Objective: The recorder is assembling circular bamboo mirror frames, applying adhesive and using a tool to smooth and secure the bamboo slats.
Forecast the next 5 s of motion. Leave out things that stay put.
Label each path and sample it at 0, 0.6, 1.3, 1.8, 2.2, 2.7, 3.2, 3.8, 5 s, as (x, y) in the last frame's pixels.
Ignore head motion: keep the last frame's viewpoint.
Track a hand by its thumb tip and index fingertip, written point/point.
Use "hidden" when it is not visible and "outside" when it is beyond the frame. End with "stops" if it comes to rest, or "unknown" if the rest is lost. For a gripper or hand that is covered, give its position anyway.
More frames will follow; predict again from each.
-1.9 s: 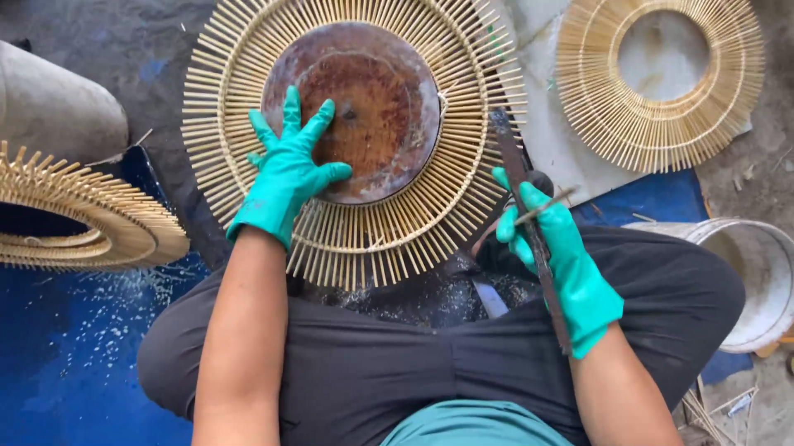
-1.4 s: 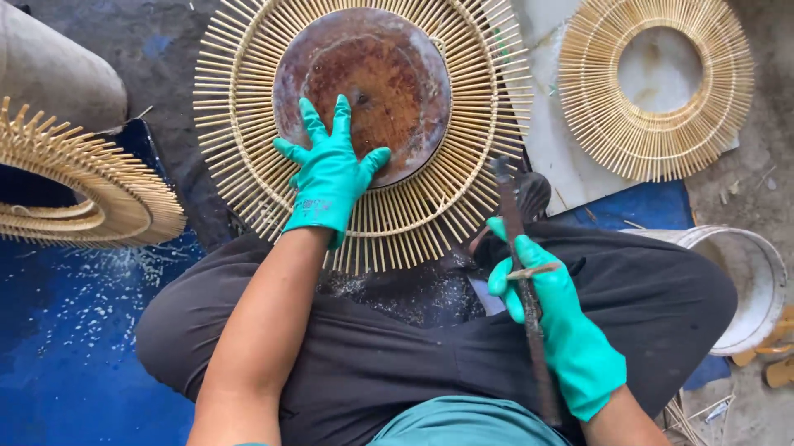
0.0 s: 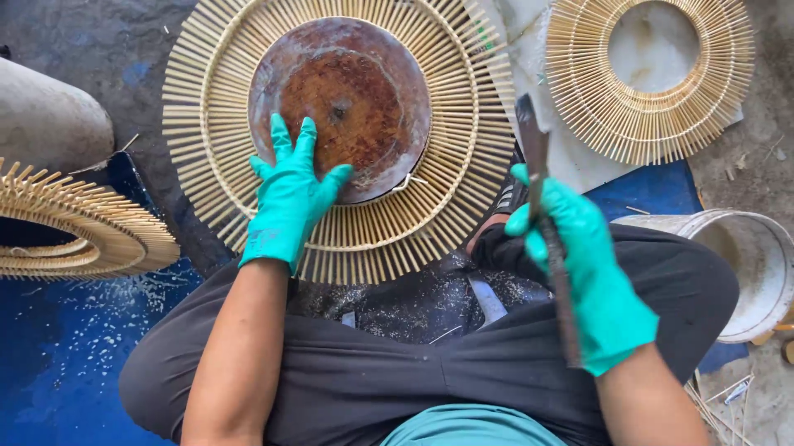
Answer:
long dark metal knife: (550, 232) (600, 98) (567, 117) (660, 137) (574, 183) (599, 188) (601, 83) (637, 112) (563, 111)
thin bamboo stick: (538, 180) (558, 118) (547, 125) (550, 140) (488, 215) (480, 201) (556, 116) (548, 134) (530, 143)
right hand: (547, 184)/(522, 173) (551, 111)/(585, 103) (537, 116)/(559, 124) (587, 115)/(587, 116) (503, 174)/(492, 179) (505, 167)/(493, 170) (544, 105)/(559, 110) (557, 118)/(557, 130) (517, 134)/(536, 143)

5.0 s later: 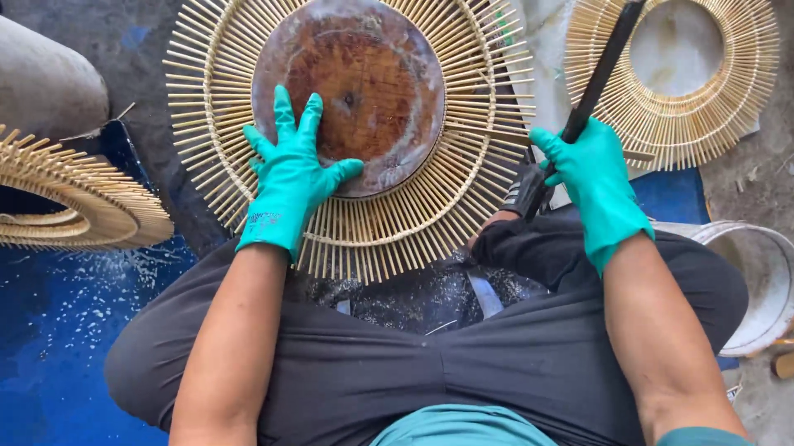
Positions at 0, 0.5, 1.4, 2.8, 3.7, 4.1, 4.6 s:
long dark metal knife: (583, 109) (625, 142) (578, 105) (590, 108) (628, 142) (656, 103) (578, 118)
thin bamboo stick: (546, 140) (536, 132) (545, 132) (559, 134) (491, 155) (573, 113) (544, 143)
left hand: (359, 171)/(316, 92) (356, 164)/(311, 89) (354, 167)/(310, 91) (364, 177)/(323, 97) (350, 170)/(305, 89) (339, 170)/(311, 100) (351, 178)/(309, 101)
right hand: (533, 130)/(551, 141) (557, 125)/(555, 124) (535, 123)/(553, 131) (552, 123)/(564, 129) (524, 137)/(529, 134) (592, 101)/(598, 113) (538, 127)/(551, 137)

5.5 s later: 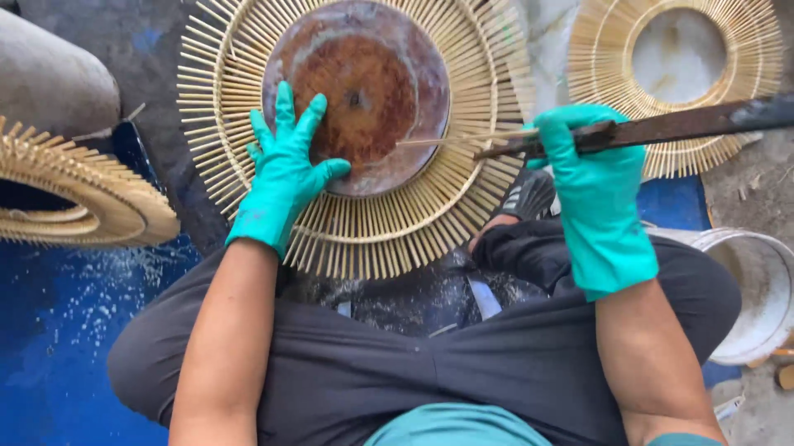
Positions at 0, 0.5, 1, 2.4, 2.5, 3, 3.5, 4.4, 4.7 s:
large round bamboo frame with brown wooden center disc: (356, 99) (360, 108) (356, 108) (359, 114) (359, 110) (355, 115) (363, 115) (359, 118) (355, 116)
long dark metal knife: (633, 133) (586, 123) (620, 113) (578, 121) (583, 125) (558, 245) (568, 239) (587, 145) (555, 237)
thin bamboo stick: (515, 135) (553, 147) (573, 133) (553, 143) (555, 142) (544, 216) (552, 223) (543, 144) (531, 232)
left hand: (344, 177)/(321, 107) (359, 182)/(321, 109) (347, 181)/(328, 116) (359, 186)/(322, 109) (361, 184)/(322, 107) (360, 180)/(320, 107) (351, 173)/(330, 113) (359, 182)/(323, 103) (360, 180)/(319, 104)
right hand: (544, 127)/(550, 132) (543, 136)/(555, 143) (570, 123)/(579, 129) (541, 135)/(556, 141) (547, 132)/(561, 142) (552, 193)/(522, 185) (564, 189)/(540, 178) (573, 127)/(591, 90) (538, 196)/(516, 191)

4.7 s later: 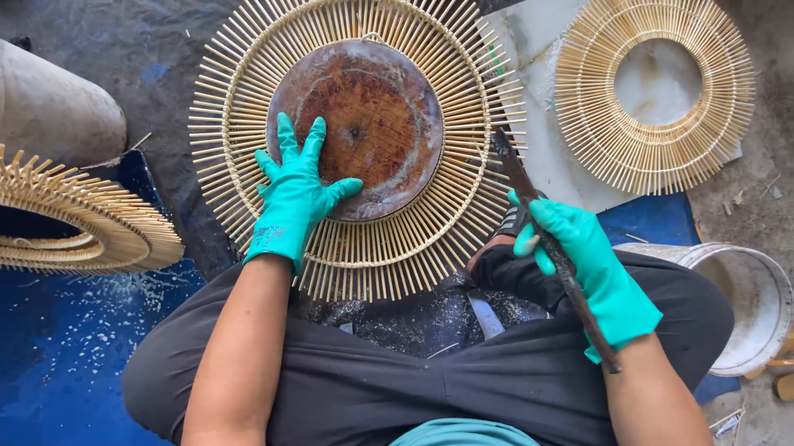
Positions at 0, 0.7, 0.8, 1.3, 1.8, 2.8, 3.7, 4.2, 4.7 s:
large round bamboo frame with brown wooden center disc: (356, 131) (342, 122) (349, 127) (350, 121) (359, 125) (367, 115) stops
long dark metal knife: (555, 248) (526, 283) (531, 291) (609, 112) (573, 119) (694, 130) (644, 180) (569, 127) (640, 114)
thin bamboo stick: (531, 243) (526, 264) (533, 270) (579, 134) (558, 138) (605, 125) (522, 175) (545, 152) (580, 132)
left hand: (361, 193)/(321, 120) (364, 176)/(306, 114) (365, 177)/(309, 115) (361, 179)/(303, 117) (351, 185)/(313, 116) (362, 182)/(323, 119) (355, 178)/(326, 119) (366, 186)/(317, 112) (353, 185)/(325, 123)
right hand: (537, 207)/(515, 202) (513, 236)/(487, 232) (526, 240)/(500, 232) (560, 132)/(610, 91) (539, 138)/(565, 109) (647, 115)/(655, 115) (547, 162)/(541, 160) (528, 143)/(545, 153) (572, 123)/(579, 127)

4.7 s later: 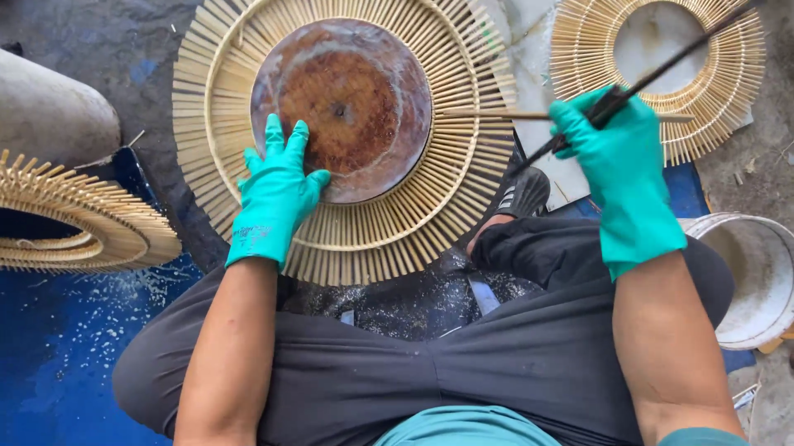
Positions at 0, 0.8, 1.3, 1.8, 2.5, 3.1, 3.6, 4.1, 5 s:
large round bamboo frame with brown wooden center disc: (341, 111) (338, 104) (339, 110) (344, 116) (345, 118) (337, 116) (347, 119) (338, 111) (323, 93)
long dark metal knife: (627, 94) (615, 124) (594, 149) (606, 88) (592, 101) (607, 130) (626, 123) (563, 99) (730, 286)
thin bamboo stick: (564, 116) (514, 133) (492, 155) (578, 119) (569, 128) (525, 129) (553, 134) (536, 125) (703, 264)
left hand: (334, 186)/(301, 123) (356, 183)/(300, 121) (340, 190)/(295, 121) (347, 185)/(292, 123) (335, 176)/(303, 125) (353, 183)/(296, 122) (342, 186)/(301, 122) (346, 185)/(296, 115) (274, 168)/(213, 131)
right hand: (555, 108)/(564, 112) (530, 119)/(538, 123) (514, 142)/(519, 138) (558, 104)/(573, 115) (548, 114)/(562, 130) (523, 114)/(526, 113) (559, 116)/(569, 116) (519, 116)/(538, 130) (721, 267)/(714, 278)

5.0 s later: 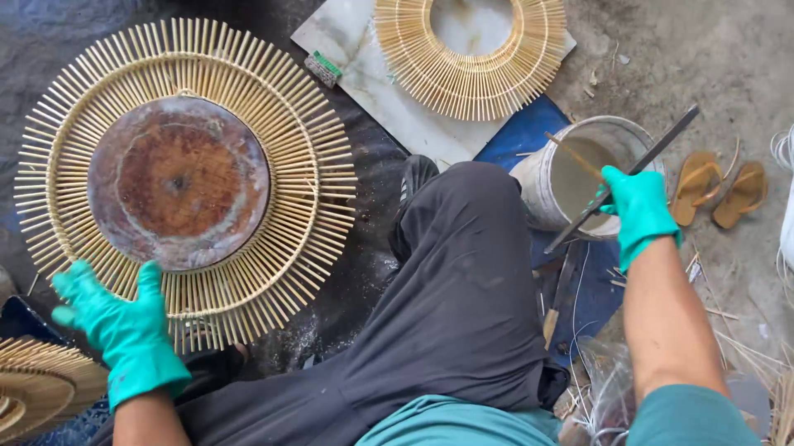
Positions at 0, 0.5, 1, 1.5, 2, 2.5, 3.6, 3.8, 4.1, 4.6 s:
large round bamboo frame with brown wooden center disc: (180, 183) (180, 180) (189, 216) (187, 233) (282, 168) (615, 211) (379, 197) (307, 177) (191, 267) (183, 262)
long dark metal knife: (623, 178) (632, 172) (477, 189) (313, 186) (369, 125) hidden hidden hidden (493, 130) (457, 140)
left hand: (162, 269)/(83, 265) (111, 312)/(133, 302) (111, 333)/(124, 315) (48, 396)/(60, 374) (206, 431)/(185, 354) outside/(652, 404) (366, 189)/(339, 173) (277, 227)/(260, 215) (201, 253)/(176, 245) (273, 292)/(172, 272)
right hand: (606, 166)/(608, 178) (619, 159)/(621, 178) (338, 107)/(360, 112) (263, 172)/(303, 187) (354, 104)/(341, 151) outside unknown

